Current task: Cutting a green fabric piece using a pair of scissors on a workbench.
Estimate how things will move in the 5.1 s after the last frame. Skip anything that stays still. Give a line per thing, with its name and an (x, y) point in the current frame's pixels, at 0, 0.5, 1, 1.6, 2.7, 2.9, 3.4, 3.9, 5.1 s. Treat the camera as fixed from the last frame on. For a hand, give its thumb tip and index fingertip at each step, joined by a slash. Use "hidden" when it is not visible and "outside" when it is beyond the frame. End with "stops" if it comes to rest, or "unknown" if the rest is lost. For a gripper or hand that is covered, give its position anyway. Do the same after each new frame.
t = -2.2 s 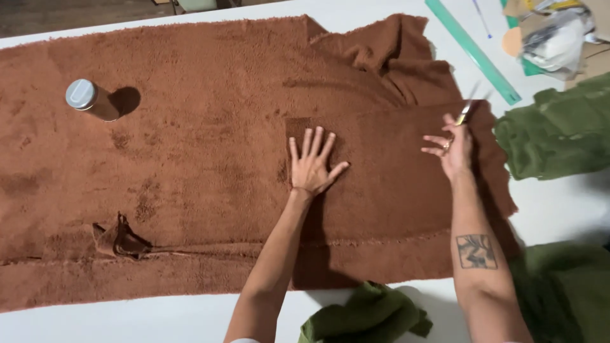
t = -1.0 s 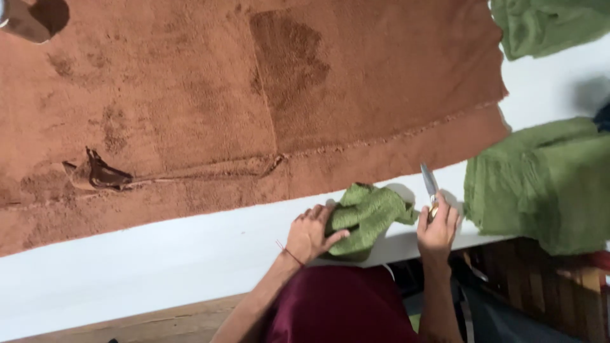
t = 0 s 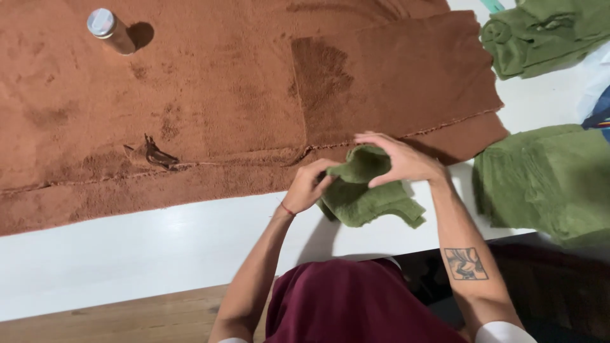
green fleece pattern piece: (367, 188) (368, 167) (374, 109) (340, 50) (327, 78) (326, 84) (385, 91) (430, 65) (371, 18)
left hand: (332, 174)/(338, 165) (335, 166)/(332, 128) (321, 89)/(326, 78) outside (343, 28)/(351, 23) (360, 45)/(371, 21) (353, 131)/(358, 109) (333, 121)/(335, 116) outside
right hand: (371, 186)/(358, 144) (377, 166)/(367, 148) (413, 91)/(411, 78) (420, 48)/(418, 15) (369, 93)/outside (354, 68)/(363, 25) (415, 36)/(411, 32) (493, 22)/(495, 5) (446, 25)/(452, 4)

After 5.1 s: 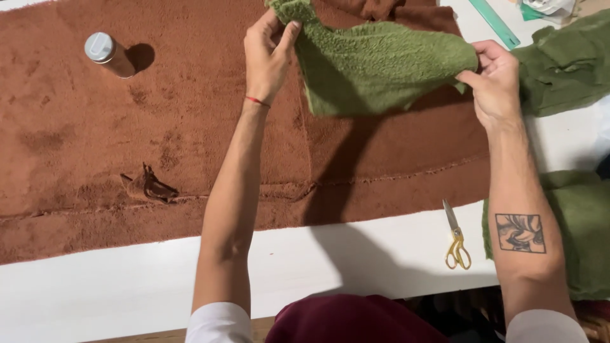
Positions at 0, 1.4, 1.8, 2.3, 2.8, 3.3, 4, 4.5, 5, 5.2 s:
green fleece pattern piece: (376, 67) (362, 109) (357, 115) (356, 113) (359, 103) (356, 112) (350, 97) (361, 110) (363, 114) (361, 116)
left hand: (293, 25)/(297, 16) (319, 171)/(311, 166) (317, 182)/(312, 182) (315, 101)/(296, 89) (312, 85)/(309, 73) (308, 74)/(299, 80) (299, 102)/(290, 105) (312, 196)/(313, 184) (318, 193)/(315, 182) (318, 193)/(317, 184)
right hand: (456, 74)/(464, 53) (411, 131)/(424, 134) (407, 131)/(434, 112) (403, 96)/(423, 81) (375, 67)/(381, 56) (374, 69)/(381, 67) (374, 90)/(382, 84) (331, 173)/(341, 181) (331, 184)/(342, 188) (333, 185)/(342, 190)

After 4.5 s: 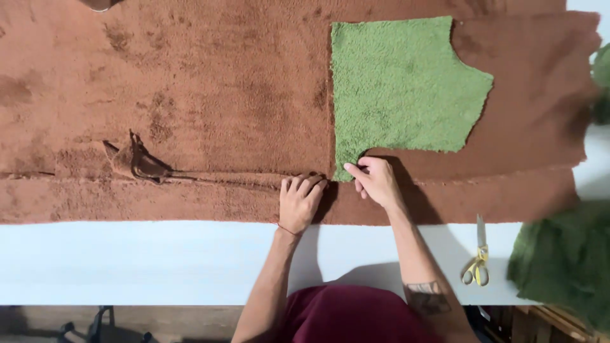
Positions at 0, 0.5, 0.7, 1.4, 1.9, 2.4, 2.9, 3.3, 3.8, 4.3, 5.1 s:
left hand: (321, 193)/(324, 180) (328, 193)/(327, 181) (328, 193)/(328, 183) (338, 182)/(331, 177) (337, 166)/(327, 159) (335, 33)/(322, 16) (333, 39)/(321, 33) (332, 38)/(318, 39) (336, 94)/(321, 88) (326, 188)/(314, 168) (309, 201)/(316, 186)
right hand: (347, 167)/(357, 176) (345, 178)/(358, 183) (347, 177)/(357, 184) (346, 178)/(352, 181) (346, 176)/(348, 183) (463, 103)/(492, 94) (453, 119)/(492, 91) (457, 108)/(503, 78) (460, 99)/(490, 64) (460, 133)/(487, 126) (490, 184)/(491, 184)

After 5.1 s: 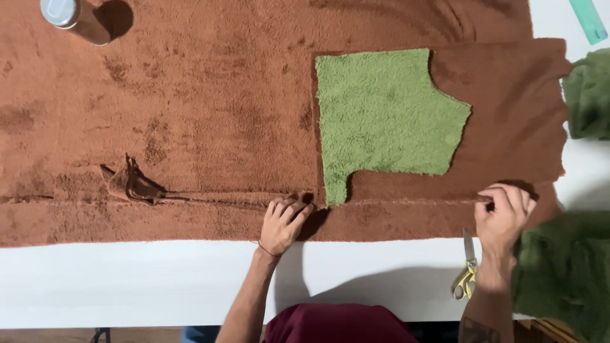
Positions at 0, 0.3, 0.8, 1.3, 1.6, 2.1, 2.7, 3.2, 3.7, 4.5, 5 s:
green fleece pattern piece: (384, 116) (384, 116) (384, 116) (382, 110) (385, 106) (382, 108) (383, 106) (381, 106) (376, 101) (376, 104) (370, 103)
left hand: (303, 220)/(309, 206) (301, 220)/(309, 206) (319, 174)/(311, 154) (328, 61)/(312, 56) (326, 59)/(315, 56) (322, 51)/(314, 48) (330, 62)/(318, 55) (322, 57)/(306, 60) (317, 56)/(294, 46) (314, 197)/(309, 190) (359, 152)/(357, 118)
right hand: (480, 198)/(481, 199) (475, 201)/(475, 199) (468, 186)/(471, 164) (412, 53)/(432, 44) (418, 50)/(422, 44) (420, 48)/(428, 45) (420, 50)/(430, 42) (413, 49)/(420, 47) (410, 48)/(425, 39) (334, 182)/(351, 173) (362, 176)/(372, 175)

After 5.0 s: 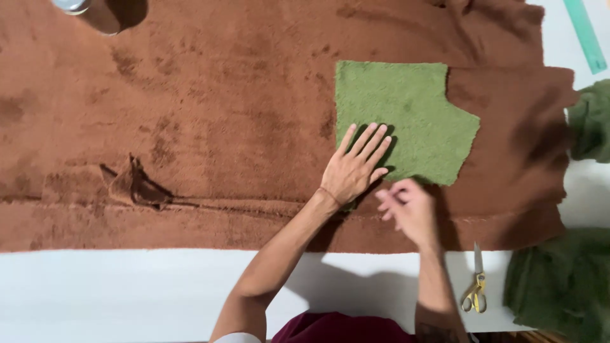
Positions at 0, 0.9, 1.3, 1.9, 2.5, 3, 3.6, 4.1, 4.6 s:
left hand: (385, 168)/(386, 135) (428, 115)/(421, 72) (435, 70)/(423, 47) (429, 63)/(420, 57) (431, 56)/(421, 52) (429, 60)/(423, 49) (425, 58)/(421, 48) (424, 55)/(421, 46) (419, 67)/(416, 41)
right hand: (383, 193)/(392, 192) (456, 130)/(462, 137) (459, 122)/(470, 117) (486, 77)/(514, 57) (496, 116)/(496, 111) (524, 79)/(533, 77) (452, 139)/(483, 94) (550, 66)/(583, 37) (424, 86)/(452, 54)

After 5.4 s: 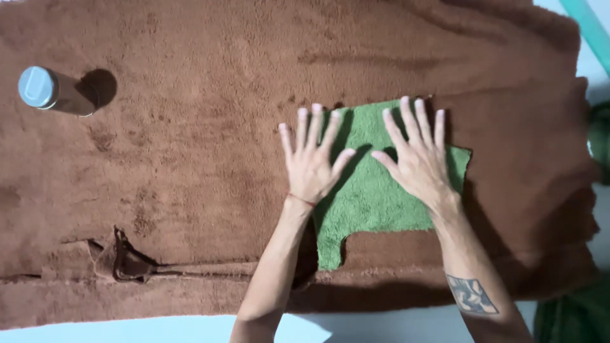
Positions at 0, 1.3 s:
left hand: (355, 155)/(336, 117) (334, 298)/(324, 280)
right hand: (374, 157)/(389, 114) outside

